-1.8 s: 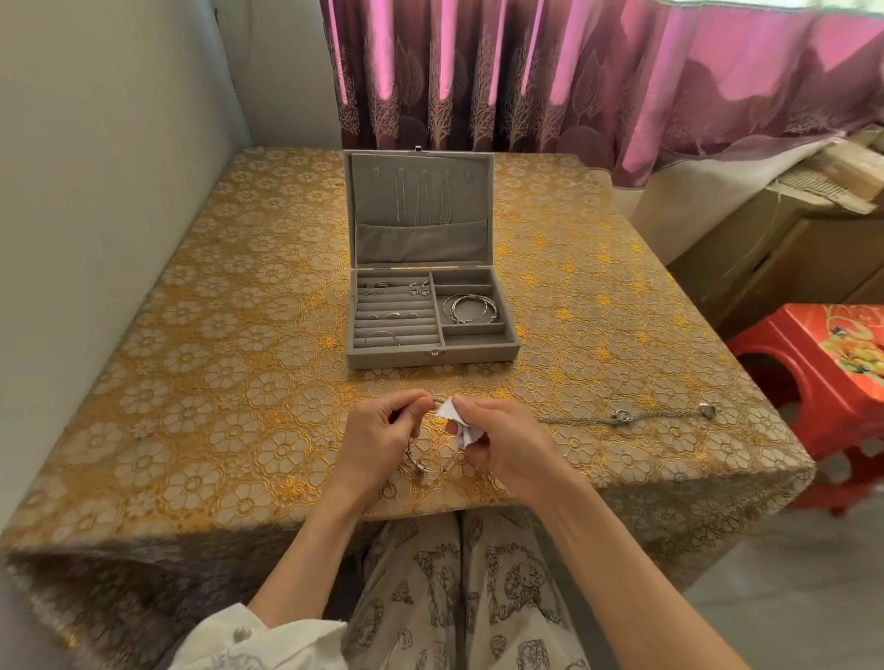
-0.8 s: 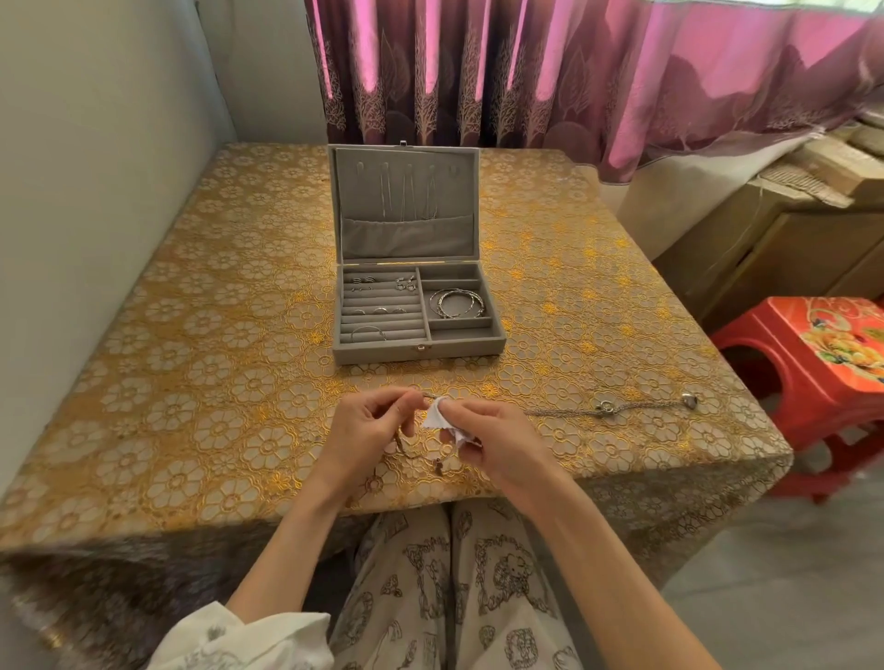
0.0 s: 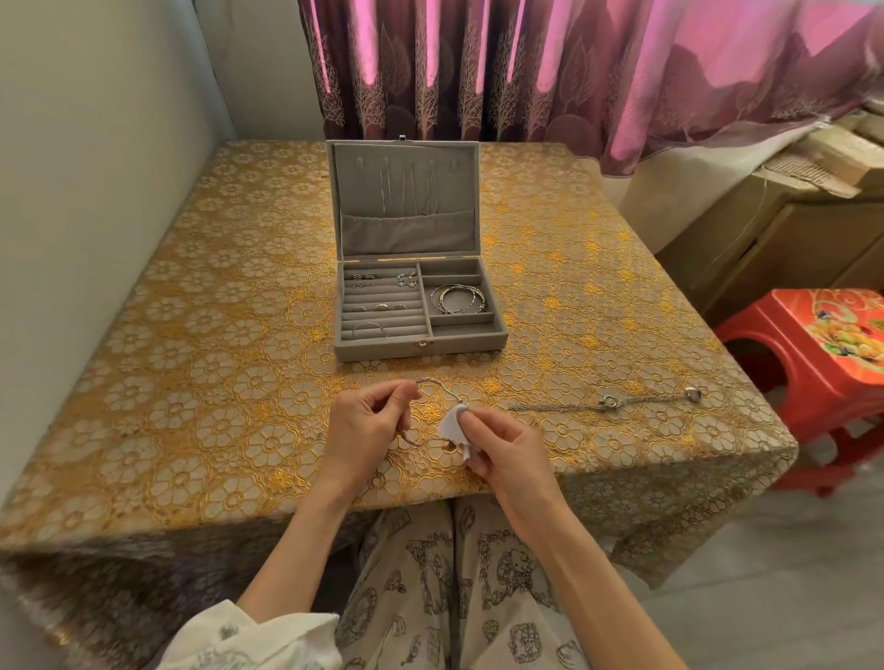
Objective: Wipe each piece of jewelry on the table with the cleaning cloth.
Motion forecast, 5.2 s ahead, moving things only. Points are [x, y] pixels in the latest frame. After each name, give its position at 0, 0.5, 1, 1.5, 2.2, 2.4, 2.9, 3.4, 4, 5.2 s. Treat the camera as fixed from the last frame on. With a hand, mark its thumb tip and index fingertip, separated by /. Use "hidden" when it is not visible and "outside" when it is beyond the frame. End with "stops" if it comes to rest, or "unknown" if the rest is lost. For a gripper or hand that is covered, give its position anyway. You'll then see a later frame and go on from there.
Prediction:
wavy silver bangle: [432, 412] [425, 402] [418, 395] [419, 396] [416, 395] [417, 395] [419, 397] [420, 400] [435, 425] [439, 421]
white cleaning cloth: [454, 427] [451, 415] [441, 432] [448, 428] [449, 418] [458, 415] [442, 428] [460, 427] [468, 450] [465, 456]
left hand: [413, 385]/[426, 394] [399, 375]/[414, 388] [393, 371]/[409, 386] [391, 371]/[409, 387] [390, 369]/[408, 386] [389, 370]/[407, 385] [393, 372]/[411, 385] [396, 373]/[411, 385] [446, 424]/[446, 425] [455, 425]/[460, 421]
right hand: [457, 416]/[444, 418] [457, 396]/[448, 425] [442, 423]/[441, 406] [436, 424]/[444, 446] [446, 407]/[433, 397] [460, 403]/[445, 398] [423, 421]/[417, 412] [434, 428]/[438, 433] [448, 440]/[444, 446] [454, 439]/[451, 434]

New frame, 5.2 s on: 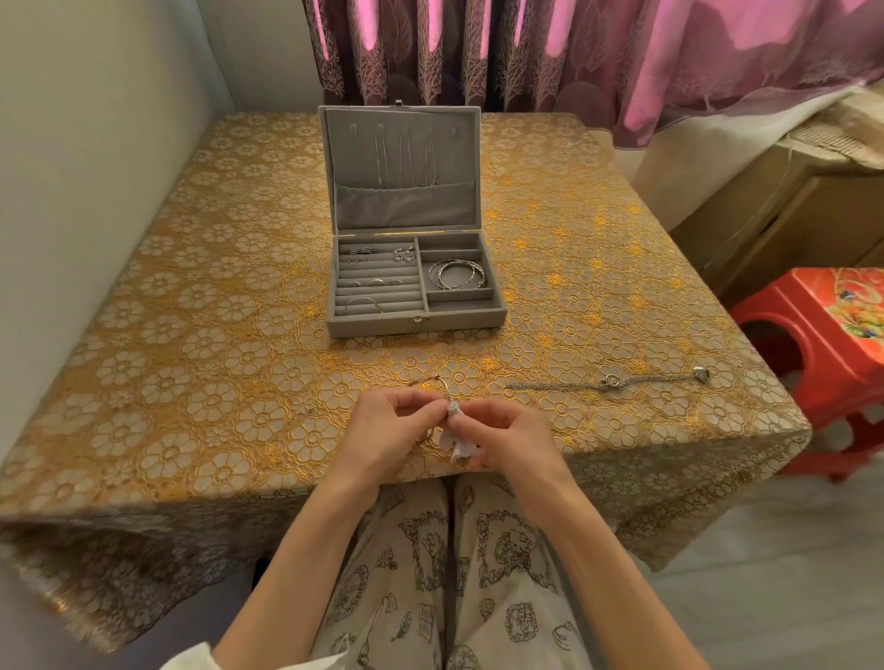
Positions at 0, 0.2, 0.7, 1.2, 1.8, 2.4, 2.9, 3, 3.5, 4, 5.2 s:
wavy silver bangle: [431, 398] [428, 399] [430, 396] [451, 261] [457, 271] stops
white cleaning cloth: [457, 434] [458, 437] [459, 438] [529, 309] [538, 304] [537, 304] [560, 304] [569, 321] [573, 373] [540, 360] [483, 350]
silver chain necklace with pendants: [610, 381] [610, 381] [610, 381] [610, 381] [610, 381] [610, 381] [610, 381] [610, 381] [602, 385] [570, 375] [468, 377]
left hand: [448, 402]/[453, 398] [450, 408]/[455, 403] [451, 404]/[455, 404] [456, 275]/[462, 275] [455, 269]/[459, 269] [460, 271]/[463, 273] [539, 354]/[544, 339] [544, 372]/[543, 359] [531, 370]/[531, 374] [495, 325]/[498, 326] [409, 326]/[407, 321]
right hand: [447, 417]/[444, 411] [445, 422]/[445, 426] [449, 420]/[444, 423] [532, 294]/[526, 296] [540, 290]/[538, 293] [540, 291]/[534, 292] [564, 291]/[555, 290] [574, 310]/[567, 307] [571, 358]/[568, 368] [534, 342]/[527, 354] [476, 337]/[464, 340]

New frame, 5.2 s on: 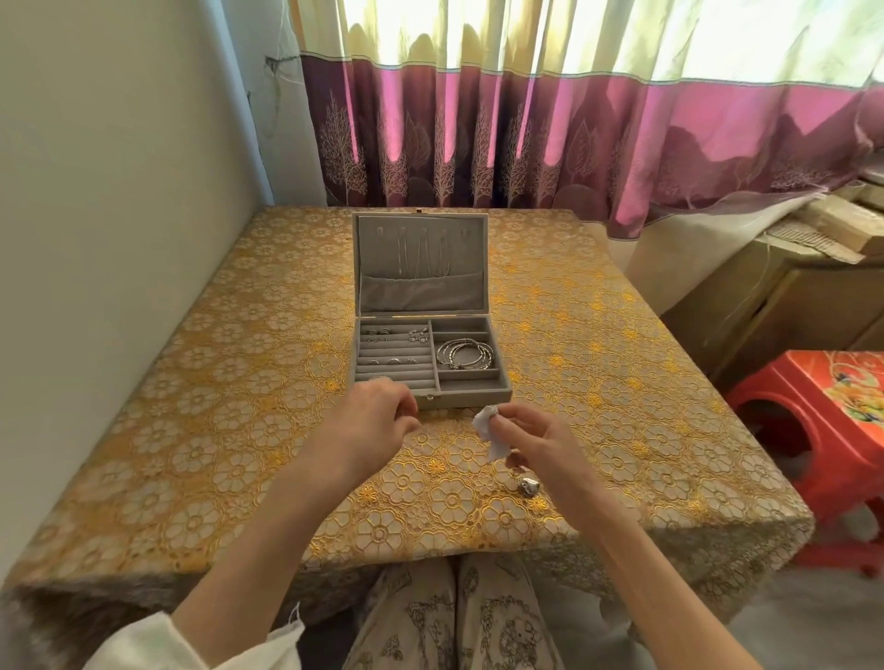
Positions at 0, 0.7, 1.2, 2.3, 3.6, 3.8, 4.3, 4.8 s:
white cleaning cloth: [490, 431] [472, 436] [460, 441] [495, 440] [480, 455] [472, 463] [477, 471] [471, 475]
silver chain necklace with pendants: [477, 456] [476, 471] [470, 468] [461, 428] [459, 446] stops
left hand: [423, 407]/[421, 402] [464, 406]/[466, 406] [471, 408]/[466, 413] [382, 402]/[391, 401] [443, 423]/[452, 428] [450, 425]/[457, 428] [447, 423]/[455, 428] [441, 423]/[450, 427]
right hand: [484, 419]/[473, 421] [473, 419]/[459, 405] [456, 423]/[454, 422] [486, 439]/[485, 452] [483, 443]/[469, 435] [464, 454]/[457, 444] [472, 455]/[463, 461] [463, 457]/[463, 486]

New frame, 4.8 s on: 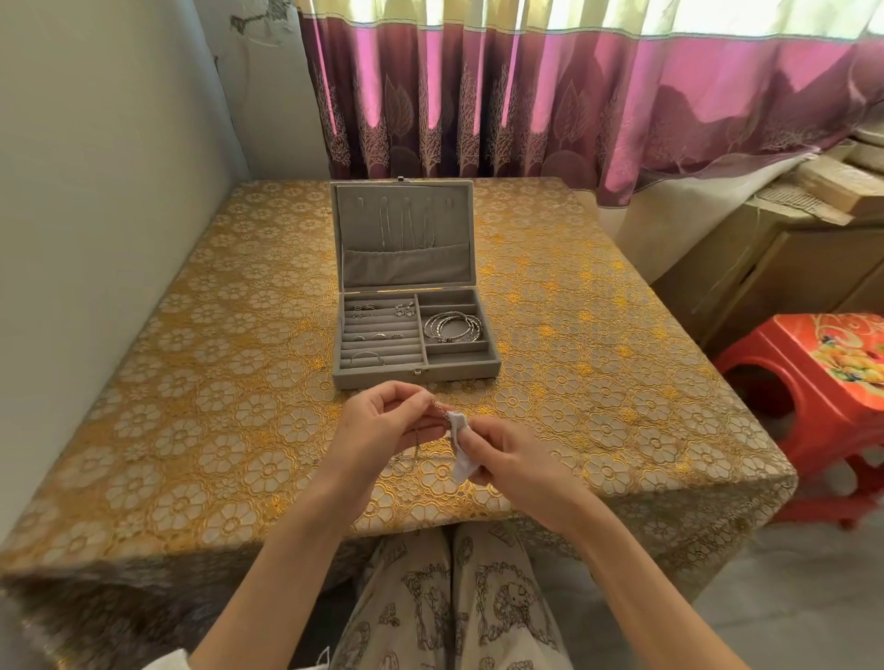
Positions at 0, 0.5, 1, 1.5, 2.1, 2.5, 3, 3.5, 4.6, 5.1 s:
white cleaning cloth: [460, 446] [466, 446] [486, 442] [453, 435] [466, 414] [455, 426] [439, 448] [435, 460] [443, 466] [454, 436]
silver chain necklace with pendants: [439, 414] [436, 413] [373, 390] [431, 446] [427, 438] [423, 443] [417, 453] [424, 453] [421, 463] [408, 453]
left hand: [428, 395]/[437, 399] [410, 390]/[425, 391] [334, 371]/[348, 369] [442, 414]/[458, 418] [432, 415]/[441, 428] [428, 412]/[439, 417] [435, 419]/[435, 411] [443, 417]/[442, 413] [436, 422]/[432, 413] [439, 417]/[447, 400]
right hand: [451, 429]/[452, 458] [462, 438]/[455, 458] [482, 432]/[477, 451] [444, 419]/[448, 443] [472, 406]/[457, 412] [457, 422]/[442, 407] [444, 430]/[436, 418] [436, 433]/[444, 442] [445, 442]/[449, 464] [456, 411]/[438, 396]

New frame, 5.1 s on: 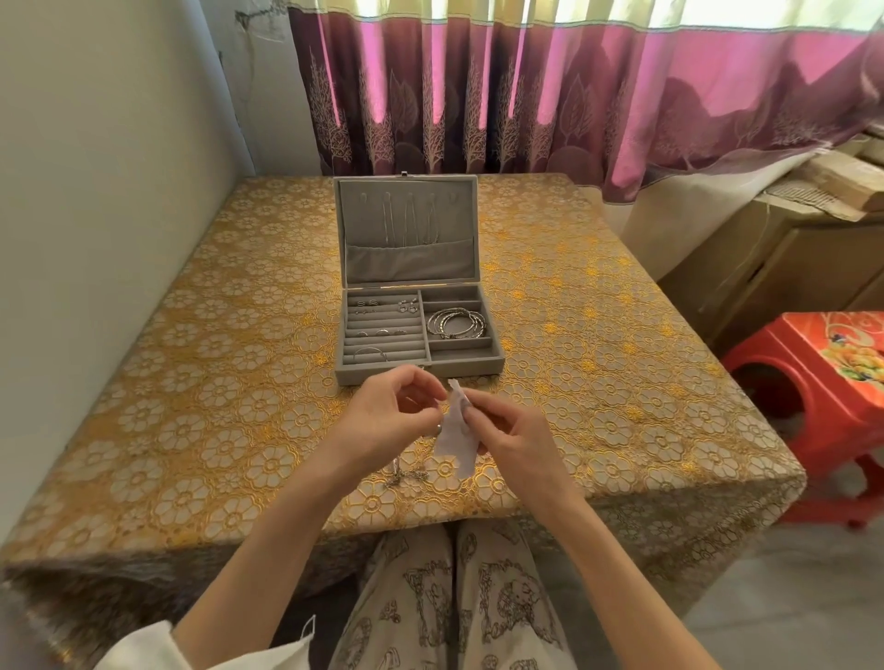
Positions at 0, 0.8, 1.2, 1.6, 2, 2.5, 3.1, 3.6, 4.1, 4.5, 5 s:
white cleaning cloth: [456, 432] [443, 446] [443, 454] [481, 486] [490, 452] [482, 451] [502, 432] [489, 432] [477, 433] stops
silver chain necklace with pendants: [410, 449] [425, 438] [419, 434] [348, 402] [414, 441] [409, 423] [393, 376] [398, 361] [406, 316] [423, 312] [463, 332]
left hand: [442, 413]/[449, 396] [441, 402]/[446, 402] [415, 387]/[425, 392] [282, 350]/[278, 354] [380, 400]/[402, 390] [423, 382]/[422, 391] [390, 339]/[396, 349] [413, 314]/[417, 317] [316, 269]/[326, 274] [339, 296]/[348, 293] [432, 290]/[442, 285]
right hand: [459, 406]/[441, 392] [439, 416]/[435, 407] [429, 414]/[419, 423] [465, 450]/[457, 471] [471, 416]/[461, 433] [460, 418]/[456, 434] [494, 404]/[477, 413] [406, 394]/[404, 352] [467, 343]/[458, 356] [507, 303]/[498, 303] [490, 294]/[483, 297]

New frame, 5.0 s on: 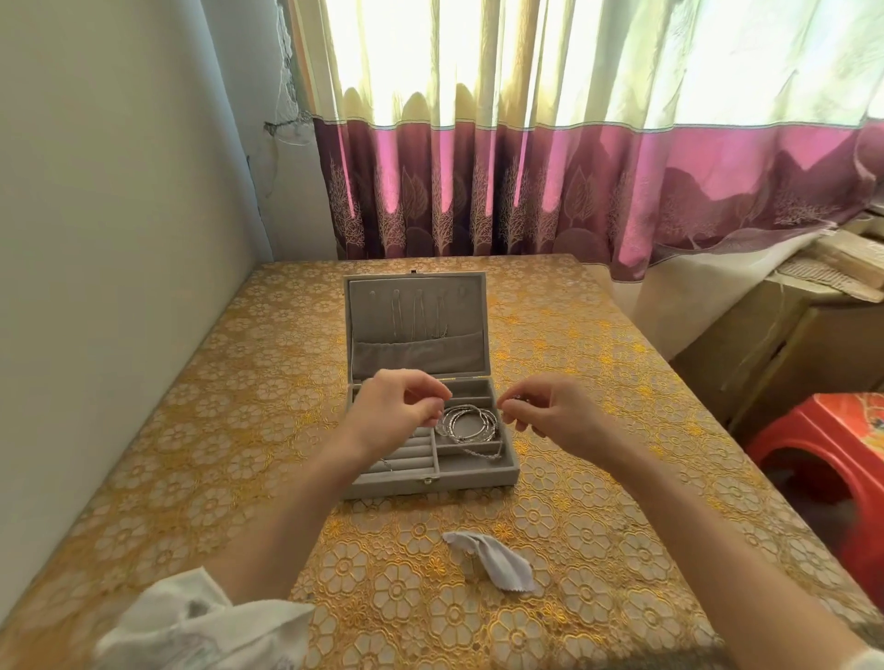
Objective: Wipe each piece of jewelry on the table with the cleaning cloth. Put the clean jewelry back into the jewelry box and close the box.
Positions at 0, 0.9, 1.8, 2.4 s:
gray jewelry box with hinged lid: [424, 380] [422, 377] [423, 401] [422, 429]
left hand: [440, 401]/[451, 395] [397, 291]/[412, 273] [345, 354]/[366, 325] [349, 492]/[372, 458]
right hand: [502, 403]/[494, 407] [470, 291]/[465, 276] [452, 337]/[452, 321] [471, 481]/[453, 449]

